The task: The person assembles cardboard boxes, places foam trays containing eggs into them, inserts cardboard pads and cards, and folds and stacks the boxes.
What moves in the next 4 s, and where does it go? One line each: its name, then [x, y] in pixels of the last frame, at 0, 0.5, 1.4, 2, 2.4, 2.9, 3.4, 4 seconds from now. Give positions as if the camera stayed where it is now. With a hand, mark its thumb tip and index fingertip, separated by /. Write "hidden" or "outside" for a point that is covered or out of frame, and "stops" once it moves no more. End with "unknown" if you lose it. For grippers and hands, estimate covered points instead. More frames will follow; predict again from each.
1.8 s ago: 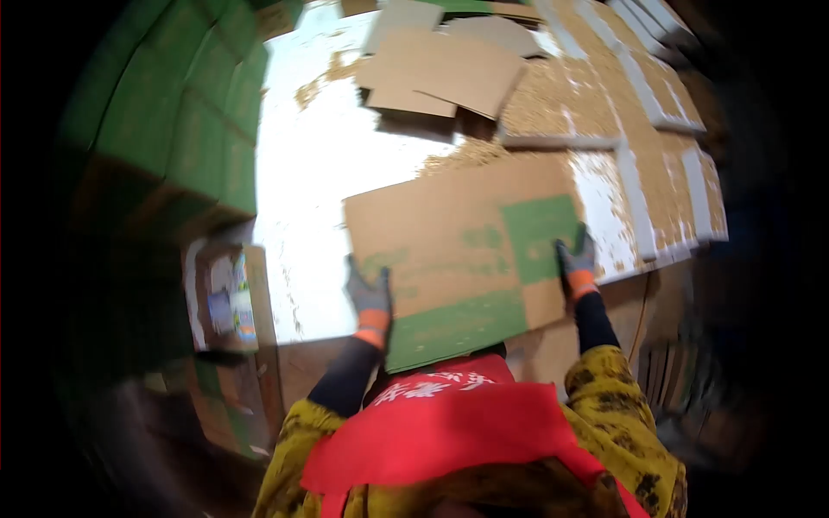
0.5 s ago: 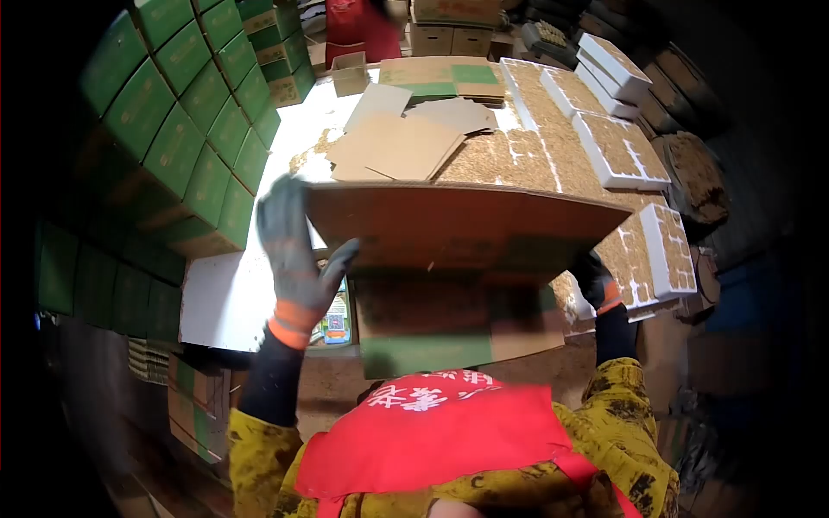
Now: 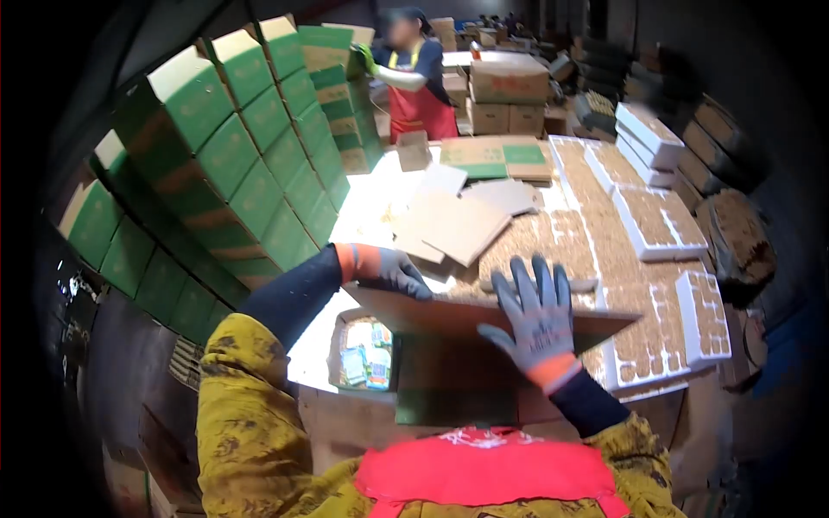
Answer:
green and brown cardboard box: [473, 350] [498, 341] [503, 344] [477, 334] [453, 364] [476, 340] [486, 334] [410, 344]
foam egg tray with husks: [703, 315] [703, 315] [703, 315] [703, 315] [703, 315] [702, 306] [677, 302] [523, 323]
left hand: [424, 298]/[422, 297] [404, 305]/[392, 309] [435, 302]/[405, 298] [407, 315]/[403, 303] [376, 334]/[381, 326] [408, 327]/[399, 304] [416, 321]/[402, 293] [408, 313]/[412, 297]
right hand: [492, 328]/[507, 273] [606, 389]/[604, 381] [584, 328]/[579, 305] [542, 380]/[553, 358] [660, 355]/[667, 346] [706, 331]/[705, 336] [702, 348]/[696, 339] [607, 332]/[615, 290]

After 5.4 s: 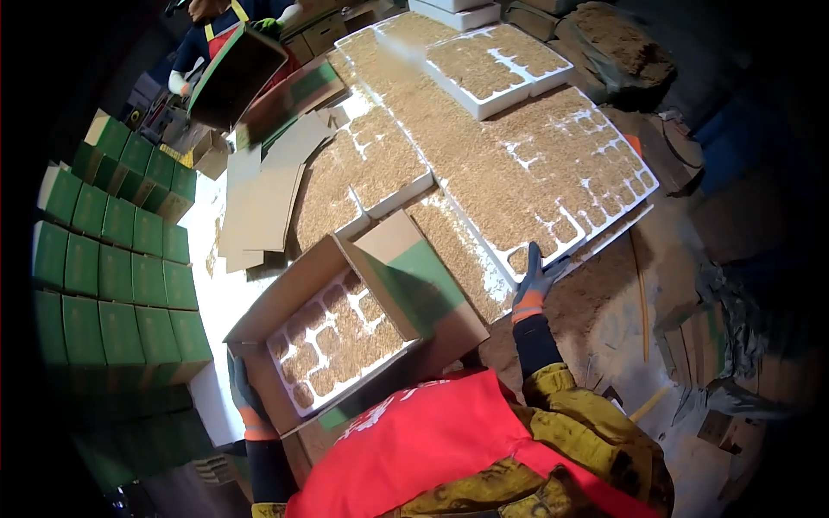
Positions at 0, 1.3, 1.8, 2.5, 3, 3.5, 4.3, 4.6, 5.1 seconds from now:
green and brown cardboard box: [324, 337] [313, 344] [313, 344] [313, 344] [313, 344] [317, 351] [335, 335] [328, 323] [180, 417]
foam egg tray with husks: [512, 218] [335, 329] [352, 338] [352, 338] [352, 338] [352, 338] hidden hidden hidden
brown cardboard pad: [263, 207] [263, 207] [263, 207] [241, 223] [267, 346] [306, 370] [328, 343] [333, 319] [184, 425]
left hand: [240, 366]/[246, 348] [237, 387]/[232, 380] [280, 395]/[274, 402] [249, 412]/[249, 409] [236, 414]/[225, 391] [250, 401]/[252, 380] [280, 376]/[278, 362] [271, 390]/[272, 371] [190, 454]/[190, 447]
right hand: [534, 257]/[558, 257] [347, 342]/[372, 321] [272, 245]/[258, 227] [263, 203]/[238, 215] [293, 388]/[261, 379] [338, 392]/[300, 387] [365, 320]/[374, 268] [357, 304]/[362, 264] [188, 408]/[182, 381]

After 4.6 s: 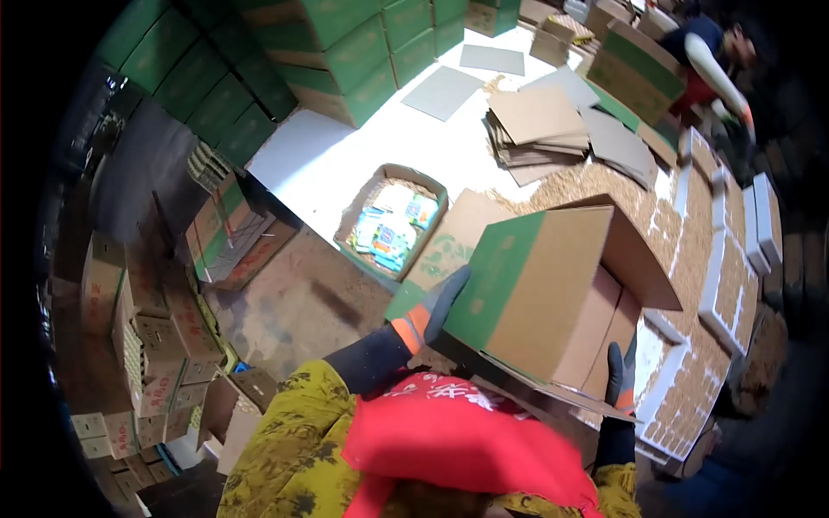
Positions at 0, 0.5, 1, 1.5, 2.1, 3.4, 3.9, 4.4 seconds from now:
green and brown cardboard box: [557, 304] [284, 125] [305, 146] stops
green and brown cardboard box: [447, 253] [447, 253] [462, 275] [472, 290] [519, 346] [525, 395] [517, 371] [491, 355]
brown cardboard pad: [596, 330] [276, 135] [296, 136] stops
left hand: [459, 276]/[472, 260] [232, 152]/[241, 147] [234, 206]/[237, 200] [465, 349]/[469, 308] [509, 333]/[468, 233] [474, 346]/[465, 328] [484, 374]/[475, 326] [461, 312]/[428, 308]
right hand: [611, 342]/[628, 319] [317, 139]/[348, 116] [377, 172]/[410, 156] [449, 310]/[491, 269] [521, 425]/[571, 403] [582, 500]/[575, 497] [564, 432]/[587, 405] [615, 405]/[622, 370]

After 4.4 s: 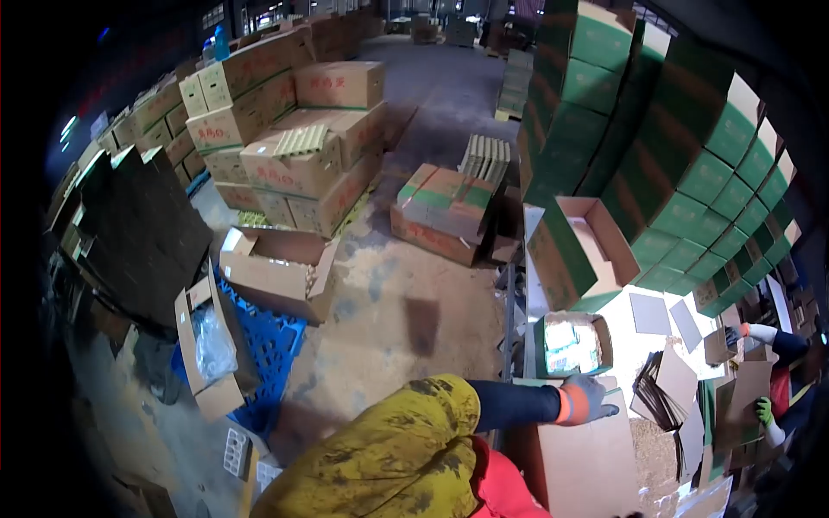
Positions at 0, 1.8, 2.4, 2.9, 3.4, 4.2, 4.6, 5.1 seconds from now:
green and brown cardboard box: [576, 453] [575, 468] [594, 400] [581, 455] [583, 466] [573, 455] [582, 408] [583, 484]
foam egg tray with husks: hidden outside [621, 482] [596, 474] [588, 483] [588, 483] hidden hidden
foam egg tray with husks: hidden outside outside outside outside outside [589, 508] [559, 489]
left hand: [612, 413]/[589, 398] [617, 405]/[624, 396] [633, 403]/[625, 410] [616, 390]/[619, 390] [636, 416]/[629, 425] [612, 389]/[623, 390] [630, 401]/[632, 405] [638, 429]/[665, 416]
right hand: outside/[630, 513] outside outside outside outside outside outside outside

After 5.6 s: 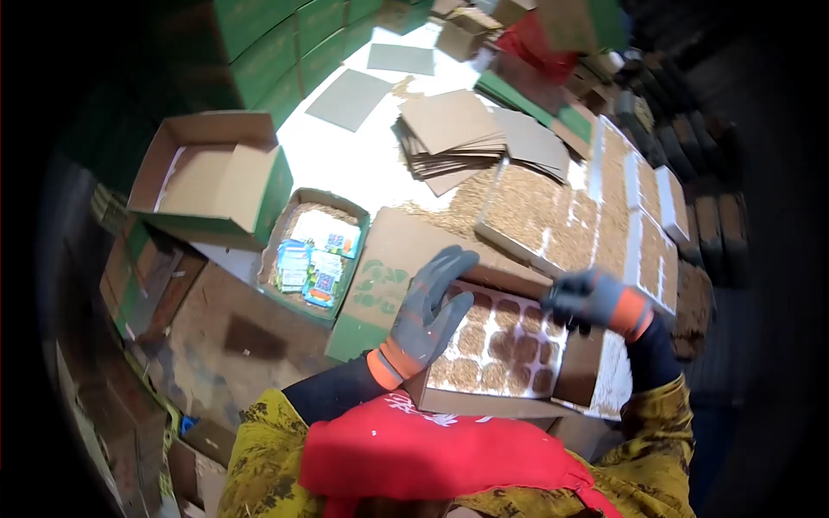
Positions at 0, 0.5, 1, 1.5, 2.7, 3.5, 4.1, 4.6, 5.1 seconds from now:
green and brown cardboard box: [499, 339] [486, 334] [486, 334] [486, 334] [514, 346] [509, 308] [122, 146] [151, 137] [129, 139]
brown cardboard pad: [447, 120] [444, 124] [460, 141] [645, 284] [515, 349] [548, 330] [143, 148] [172, 122] [163, 128]
small printed card: hidden [297, 269] [304, 269] [365, 287] hidden hidden hidden hidden hidden
left hand: [465, 296]/[468, 258] [291, 278]/[278, 268] [316, 278]/[299, 266] [350, 292]/[370, 268] [475, 338]/[429, 296] [389, 291]/[399, 264] [122, 149]/[134, 143] [140, 173]/[154, 168] [133, 209]/[148, 200]
right hand: [549, 297]/[550, 308] [439, 155]/[427, 133] [511, 175]/[494, 159] [655, 331]/[674, 310] [626, 358]/[638, 327] [569, 348]/[588, 308] [182, 153]/[247, 106] [213, 157]/[256, 96] [235, 152]/[259, 115]

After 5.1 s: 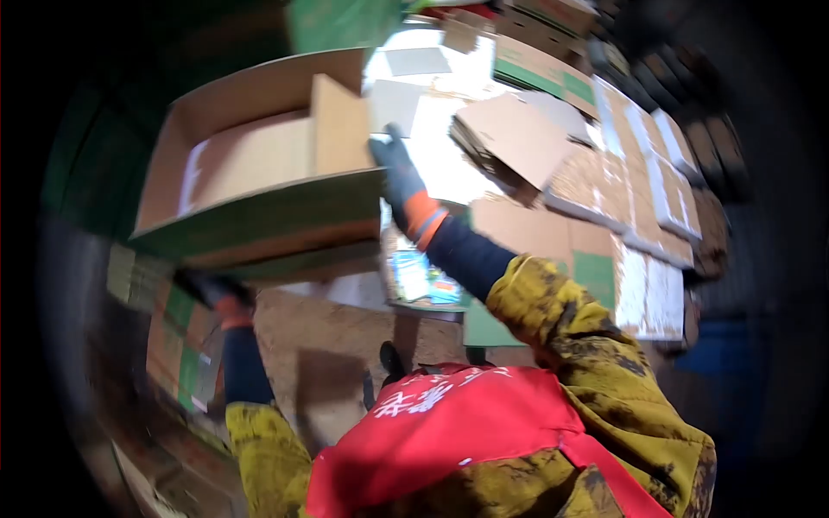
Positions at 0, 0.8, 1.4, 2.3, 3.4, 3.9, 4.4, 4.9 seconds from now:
green and brown cardboard box: [259, 162] [313, 161] stops
green and brown cardboard box: [544, 265] [596, 268] [696, 297] [676, 287] [661, 301] [627, 274] [601, 272] [575, 273]
foam egg tray with husks: [667, 192] [667, 192] [667, 192] [667, 192] [667, 192] [667, 192] [663, 194] [655, 230]
left hand: [201, 270]/[212, 256] [547, 298]/[543, 269] [654, 248]/[643, 237] [626, 222]/[618, 204] [684, 260]/[677, 237] [534, 242]/[551, 237] [588, 251]/[575, 226] [569, 250]/[552, 227]
right hand: [368, 171]/[388, 129] [624, 258]/[627, 248] [717, 269]/[736, 253] [685, 350]/[686, 332] [659, 282]/[664, 261] [654, 325]/[658, 310] [674, 225]/[683, 219] [684, 270]/[691, 273]

